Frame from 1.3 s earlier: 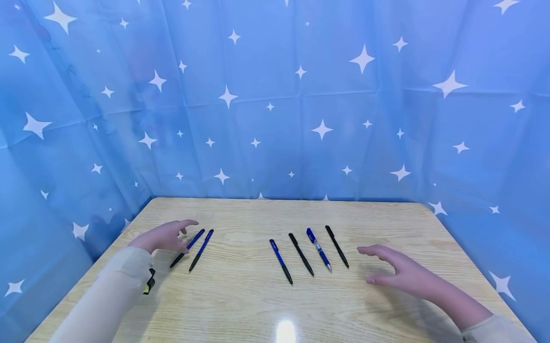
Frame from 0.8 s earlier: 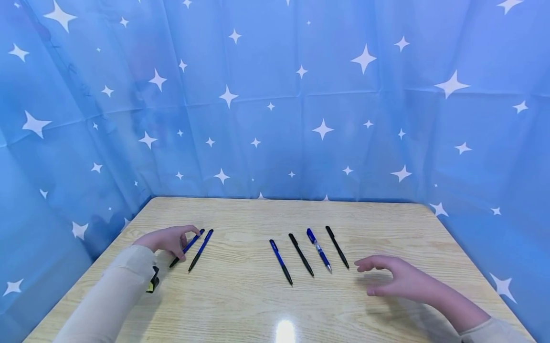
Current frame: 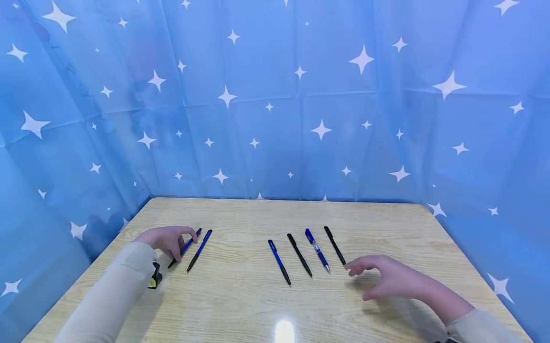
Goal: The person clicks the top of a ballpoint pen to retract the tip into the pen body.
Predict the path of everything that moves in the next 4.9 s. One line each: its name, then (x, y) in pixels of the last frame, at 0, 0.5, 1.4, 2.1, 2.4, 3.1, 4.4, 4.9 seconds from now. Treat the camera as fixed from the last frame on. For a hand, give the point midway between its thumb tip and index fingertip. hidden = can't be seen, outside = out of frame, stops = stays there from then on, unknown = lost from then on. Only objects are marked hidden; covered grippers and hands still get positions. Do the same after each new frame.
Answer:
blue pen with black grip: (187, 246) (191, 237) (230, 235) (264, 233) (274, 224) (289, 219) (300, 225) (300, 225)
left hand: (194, 253) (200, 241) (240, 237) (270, 237) (279, 232) (294, 228) (309, 235) (309, 236)
right hand: (360, 282) (350, 271) (328, 252) (311, 229) (309, 220) (307, 198) stops

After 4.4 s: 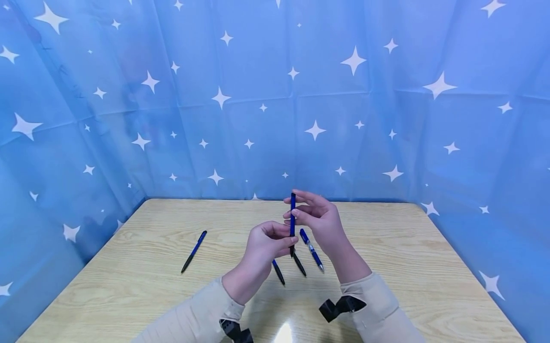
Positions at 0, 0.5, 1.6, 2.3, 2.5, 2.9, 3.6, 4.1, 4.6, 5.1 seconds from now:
blue pen with black grip: (292, 225) (292, 224) (238, 222) (207, 229) (201, 230) (186, 240) (181, 245) stops
left hand: (302, 234) (301, 235) (244, 226) (215, 233) (208, 236) (194, 245) (186, 253) (185, 252) (194, 241) (204, 251)
right hand: (299, 201) (300, 199) (326, 225) (334, 250) (334, 253) (331, 262) (333, 267) (335, 268) (337, 265) (332, 267)

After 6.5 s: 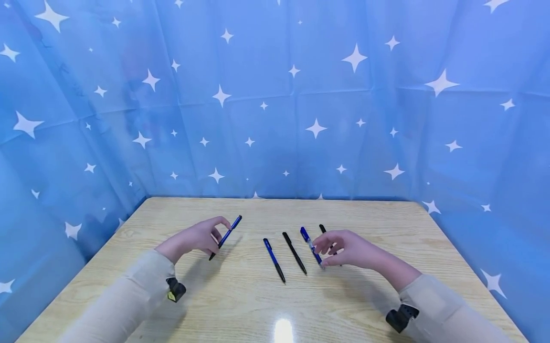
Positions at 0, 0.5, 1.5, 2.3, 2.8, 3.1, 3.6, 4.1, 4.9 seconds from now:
blue pen with black grip: (225, 237) (251, 235) (287, 223) (305, 221) (305, 222) (307, 222) (283, 223) (252, 229) (214, 235)
left hand: (230, 241) (255, 240) (293, 233) (313, 235) (313, 237) (314, 236) (288, 231) (258, 233) (219, 238)
right hand: (324, 254) (316, 247) (311, 207) (313, 196) (314, 199) (316, 197) (315, 211) (316, 237) (326, 256)

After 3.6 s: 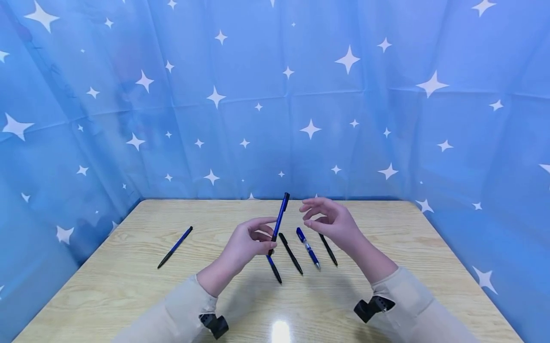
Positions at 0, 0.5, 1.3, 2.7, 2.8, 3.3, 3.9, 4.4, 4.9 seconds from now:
blue pen with black grip: (278, 223) (247, 230) (209, 236) (190, 247) stops
left hand: (284, 231) (254, 234) (215, 239) (197, 253) (197, 252) (203, 243) (226, 245) (230, 251) (233, 260)
right hand: (310, 212) (311, 237) (322, 256) (321, 256) (320, 255) (315, 254) (297, 252) (278, 258) (271, 264)

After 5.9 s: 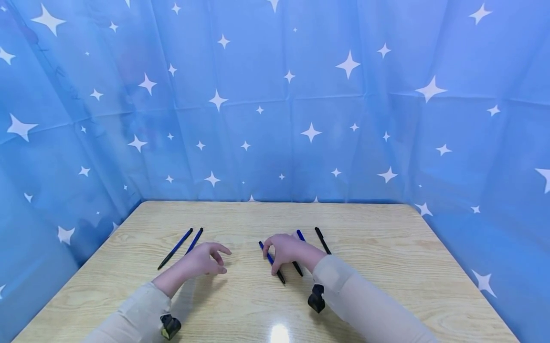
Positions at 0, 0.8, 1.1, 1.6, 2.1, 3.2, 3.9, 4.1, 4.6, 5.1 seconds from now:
blue pen with black grip: (272, 262) (268, 241) (266, 236) (258, 224) (250, 221) (248, 223) (248, 226) (249, 236) (253, 256) (255, 259)
left hand: (236, 262) (240, 247) (244, 230) (251, 204) (255, 197) (252, 199) (240, 201) (236, 212) (236, 232) (235, 235)
right hand: (274, 267) (272, 243) (271, 238) (265, 229) (257, 229) (254, 230) (253, 231) (253, 238) (256, 256) (257, 262)

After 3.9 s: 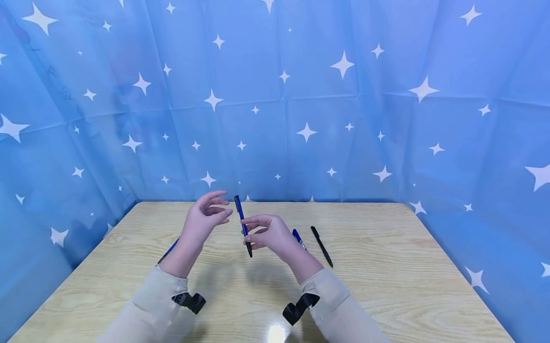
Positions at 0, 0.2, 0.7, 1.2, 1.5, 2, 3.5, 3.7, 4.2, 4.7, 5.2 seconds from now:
blue pen with black grip: (244, 226) (245, 235) (249, 256) (251, 259) stops
black pen: (288, 256) (288, 256) (288, 256) (288, 256) (288, 256) (288, 256) (288, 256) (287, 255) (283, 252) (275, 232) (266, 222)
left hand: (236, 201) (231, 212) (232, 232) (230, 235) (230, 236) (236, 237) (249, 242) (252, 242) (260, 240) (260, 220) (260, 200)
right hand: (249, 230) (249, 237) (252, 256) (253, 261) (253, 264) (257, 256) (288, 260) (289, 260) (286, 255) (280, 235) (272, 225)

